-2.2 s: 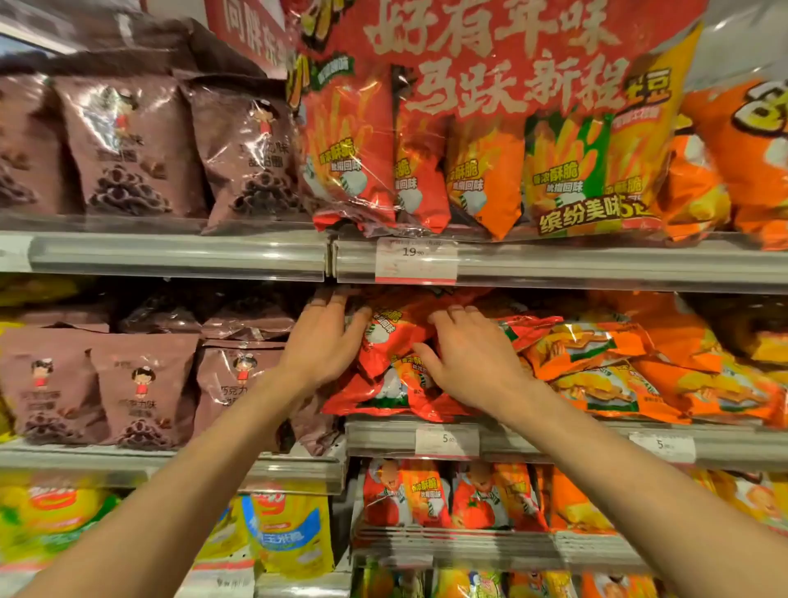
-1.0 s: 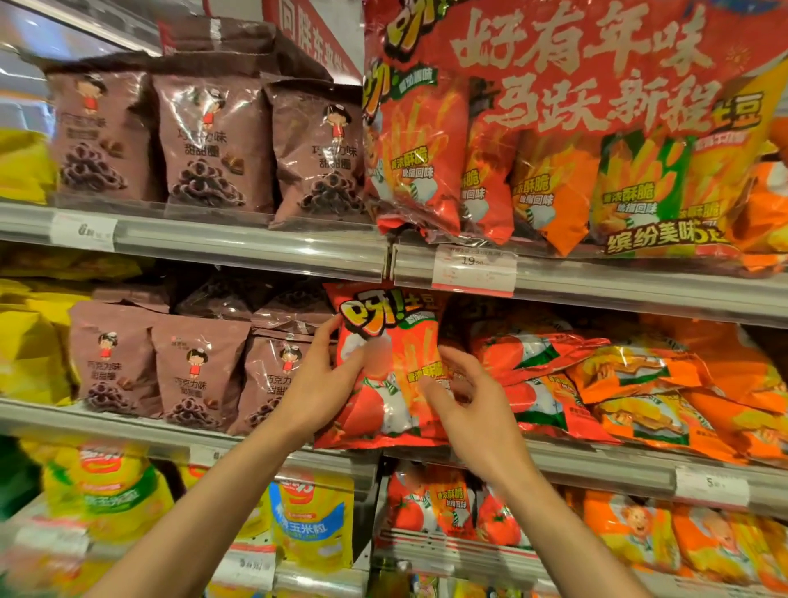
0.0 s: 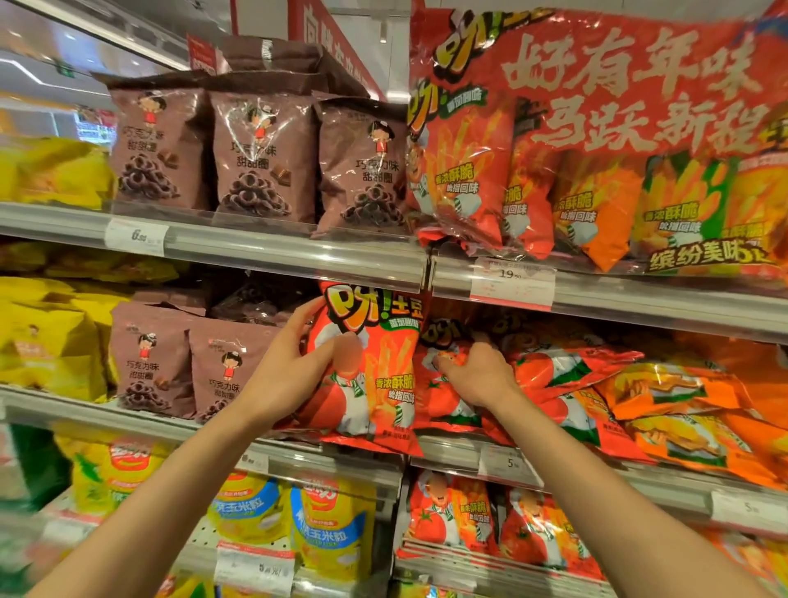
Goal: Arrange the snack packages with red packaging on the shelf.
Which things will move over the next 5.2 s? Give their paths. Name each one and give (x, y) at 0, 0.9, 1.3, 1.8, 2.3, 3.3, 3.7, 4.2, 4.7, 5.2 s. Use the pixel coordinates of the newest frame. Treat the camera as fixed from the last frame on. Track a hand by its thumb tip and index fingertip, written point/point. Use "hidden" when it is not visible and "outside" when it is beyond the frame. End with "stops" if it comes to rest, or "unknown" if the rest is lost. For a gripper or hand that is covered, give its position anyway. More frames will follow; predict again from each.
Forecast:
red tomato potato-stick bag: (363, 367) (354, 366) (356, 365) (377, 373) (451, 367) (472, 366) (476, 355) stops
red tomato potato-stick bag: (443, 385) (437, 356) (437, 345) (446, 356) (495, 373) hidden hidden hidden hidden hidden
left hand: (343, 335)/(331, 296) (327, 338)/(316, 301) (331, 340)/(319, 301) (349, 352)/(339, 311) (425, 343)/(404, 310) (453, 353)/(429, 326) (438, 367)/(428, 341) (459, 423)/(458, 406) (534, 399)/(529, 382) (520, 374)/(517, 363)
right hand: (438, 357)/(463, 362) (424, 363)/(456, 353) (427, 362)/(465, 322) (443, 335)/(449, 325) (523, 412)/(524, 385) (518, 416)/(528, 377) (539, 408)/(540, 381) (659, 486)/(655, 477) (648, 389)/(645, 358) (589, 387)/(589, 348)

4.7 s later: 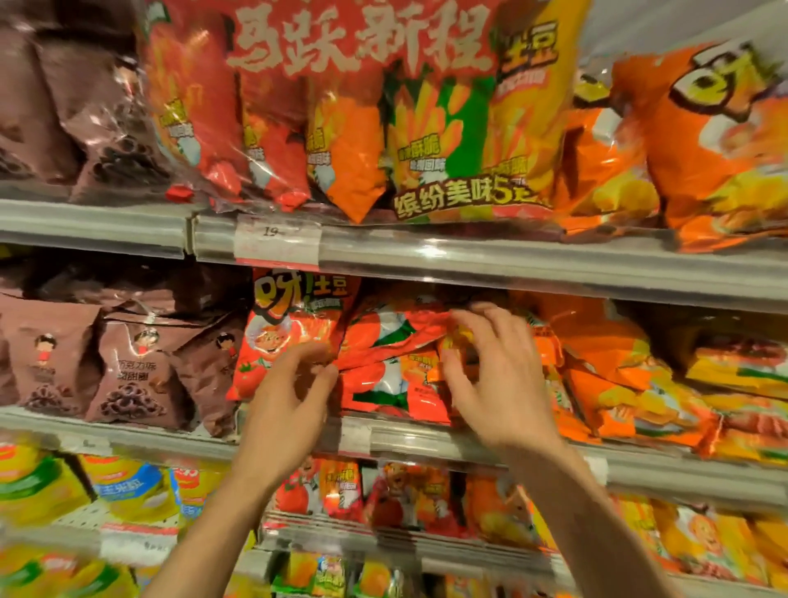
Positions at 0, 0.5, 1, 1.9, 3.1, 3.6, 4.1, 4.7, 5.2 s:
red tomato potato-stick bag: (394, 328) (379, 327) (387, 342) (321, 383) (246, 367) (236, 367) (247, 368) (268, 365) (344, 356)
red tomato potato-stick bag: (394, 386) (394, 386) (394, 386) hidden (379, 348) (365, 329) (375, 325) (379, 327) hidden
left hand: (333, 366)/(333, 348) (321, 340)/(329, 328) (365, 314)/(347, 307) (288, 360)/(275, 314) (206, 343)/(189, 298) (200, 344)/(182, 302) (215, 346)/(197, 301) (238, 351)/(214, 305) (306, 335)/(284, 291)
right hand: (448, 348)/(455, 315) (408, 349)/(414, 308) (383, 406)/(407, 351) (353, 360)/(374, 337) (381, 320)/(412, 288) (365, 328)/(401, 309) (372, 332)/(404, 292) (386, 319)/(408, 298) (363, 342)/(418, 303)

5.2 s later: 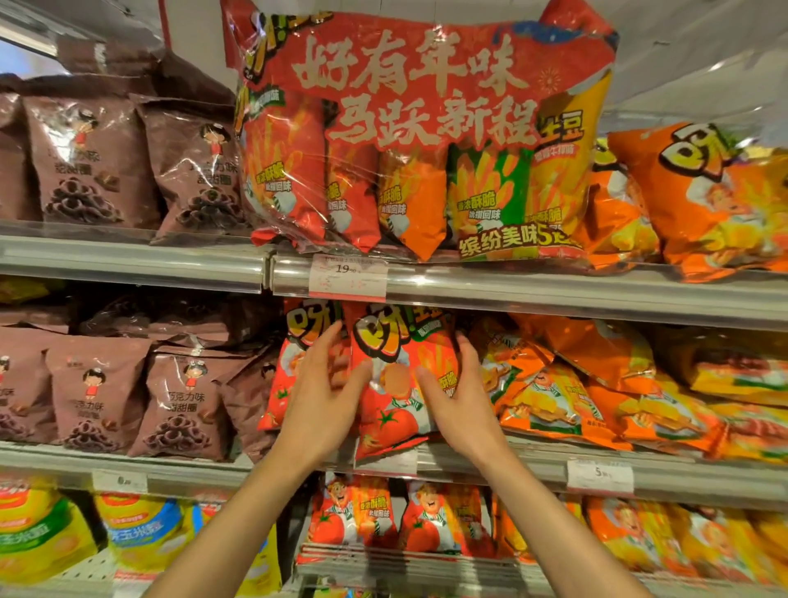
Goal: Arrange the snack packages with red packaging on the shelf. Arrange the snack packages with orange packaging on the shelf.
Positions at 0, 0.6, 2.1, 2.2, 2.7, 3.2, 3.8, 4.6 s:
red tomato potato-stick bag: (299, 355) (330, 361) (309, 365) stops
red tomato potato-stick bag: (399, 380) (411, 364) (432, 367) stops
orange potato-stick bag: (508, 366) (508, 366) (508, 366) (508, 366) (525, 360) (520, 350) (556, 355) (552, 388)
orange potato-stick bag: (595, 351) (595, 351) (595, 351) (595, 351) (597, 345) (589, 343) (613, 343) (668, 352)
left hand: (368, 361)/(343, 322) (342, 391)/(320, 345) (507, 455)/(509, 436) (528, 447)/(527, 428) (539, 383)/(500, 340) (538, 372)/(499, 331) (562, 381)/(542, 330) (519, 363)/(503, 341)
right hand: (417, 366)/(458, 331) (381, 373)/(427, 335) (656, 494)/(644, 488) (664, 482)/(659, 484) (618, 367)/(627, 348) (610, 355)/(621, 353) (630, 359)/(643, 346) (580, 358)/(581, 338)

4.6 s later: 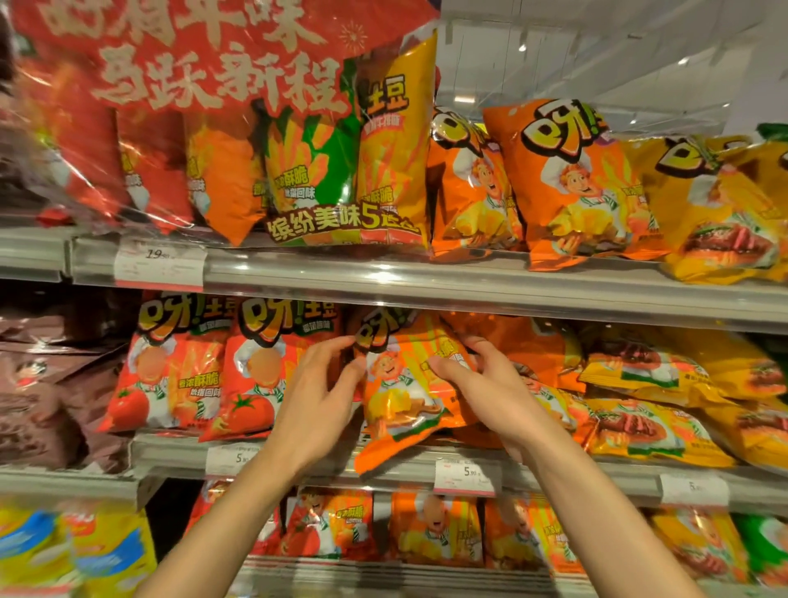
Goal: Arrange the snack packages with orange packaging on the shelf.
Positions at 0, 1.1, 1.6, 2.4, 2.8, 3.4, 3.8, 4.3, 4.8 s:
orange potato-stick bag: (406, 385) (380, 384) (356, 388) (343, 392) (316, 396) (279, 397) (270, 396) (273, 397) (280, 397)
orange potato-stick bag: (438, 400) (438, 400) (438, 400) (438, 400) (438, 400) (406, 394) (408, 375) (396, 356) (398, 354)
orange potato-stick bag: (523, 345) (483, 339) (474, 334) (476, 336) (497, 337) (513, 349) stops
left hand: (363, 358)/(359, 335) (361, 348)/(328, 327) (341, 347)/(303, 316) (331, 356)/(303, 321) (304, 357)/(269, 315) (259, 362)/(235, 321) (250, 363)/(230, 323) (251, 363)/(228, 322) (255, 366)/(235, 324)
right hand: (427, 352)/(452, 330) (500, 360)/(536, 347) (486, 349)/(517, 353) (483, 353)/(505, 336) (481, 358)/(498, 348) (381, 369)/(433, 352) (402, 360)/(426, 356) (397, 351)/(422, 319) (390, 367)/(422, 331)

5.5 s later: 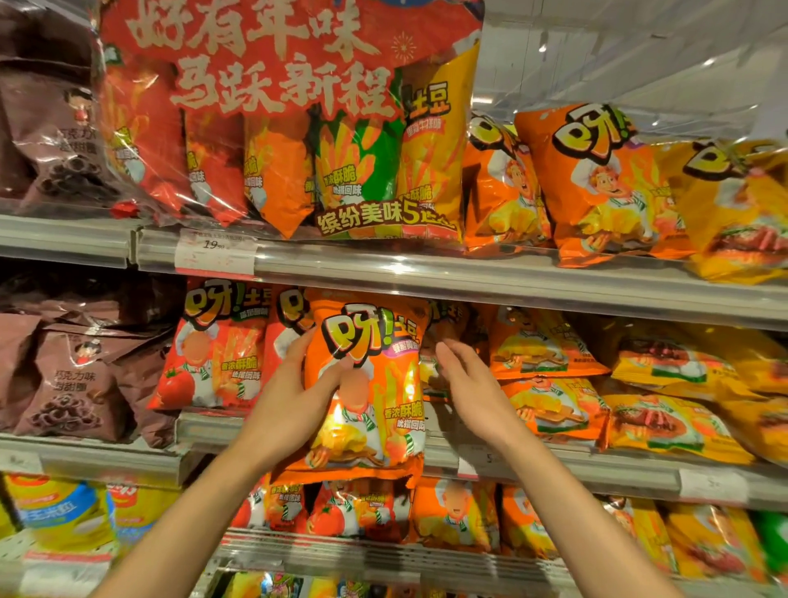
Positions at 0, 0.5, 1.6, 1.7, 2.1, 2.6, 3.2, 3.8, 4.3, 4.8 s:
orange potato-stick bag: (362, 387) (415, 360) (425, 358) (425, 358) (425, 358) (425, 358) (425, 358) (425, 358) (425, 358) hidden
orange potato-stick bag: (539, 344) (539, 344) (539, 344) (539, 344) (539, 344) (546, 346) (548, 348) (525, 368) (491, 380) (453, 379)
orange potato-stick bag: (554, 408) (554, 408) (554, 408) (554, 408) (554, 408) (554, 408) (554, 408) (554, 408) (554, 408) (534, 378)
left hand: (349, 357)/(333, 320) (409, 345)/(369, 307) (388, 413)/(391, 393) (406, 426)/(406, 407) (495, 424)/(492, 406) (550, 359)/(512, 321) (554, 341)/(525, 319) (531, 374)/(507, 324) (496, 341)/(441, 304) (447, 339)/(399, 302)
right hand: (440, 345)/(444, 335) (440, 344)/(459, 323) (497, 443)/(492, 426) (526, 460)/(520, 448) (617, 456)/(609, 439) (619, 376)/(603, 359) (619, 368)/(614, 352) (564, 346)/(583, 330) (534, 379)/(544, 348) (505, 370)/(544, 362)

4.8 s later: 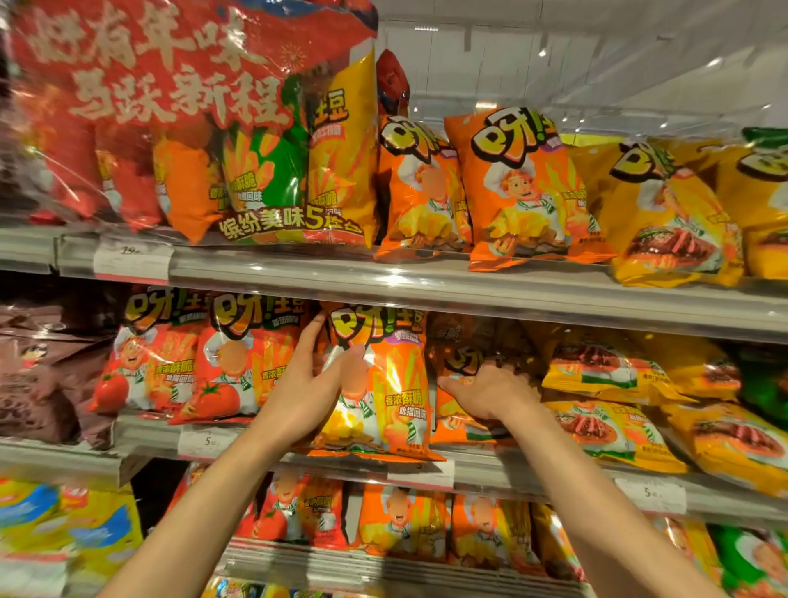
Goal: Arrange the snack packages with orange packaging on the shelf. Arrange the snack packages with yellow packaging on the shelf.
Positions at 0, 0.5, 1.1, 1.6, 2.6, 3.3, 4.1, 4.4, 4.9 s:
orange potato-stick bag: (378, 382) (372, 380) (373, 381) (375, 383) (455, 378) stops
orange potato-stick bag: (469, 382) (460, 372) (456, 360) (459, 352) hidden hidden (508, 361) (508, 361) hidden
left hand: (358, 342)/(323, 306) (353, 339)/(318, 303) (356, 343)/(321, 305) (358, 346)/(328, 309) (376, 374)/(358, 343) (363, 380)/(358, 353) (504, 493)/(498, 480) (592, 474)/(591, 457) (605, 351)/(542, 341)
right hand: (440, 374)/(488, 366) (475, 355)/(498, 349) (437, 373)/(478, 363) (455, 355)/(483, 336) (430, 378)/(479, 341) (456, 397)/(478, 364) (627, 535)/(621, 530) (752, 521)/(724, 505) (725, 409)/(706, 390)

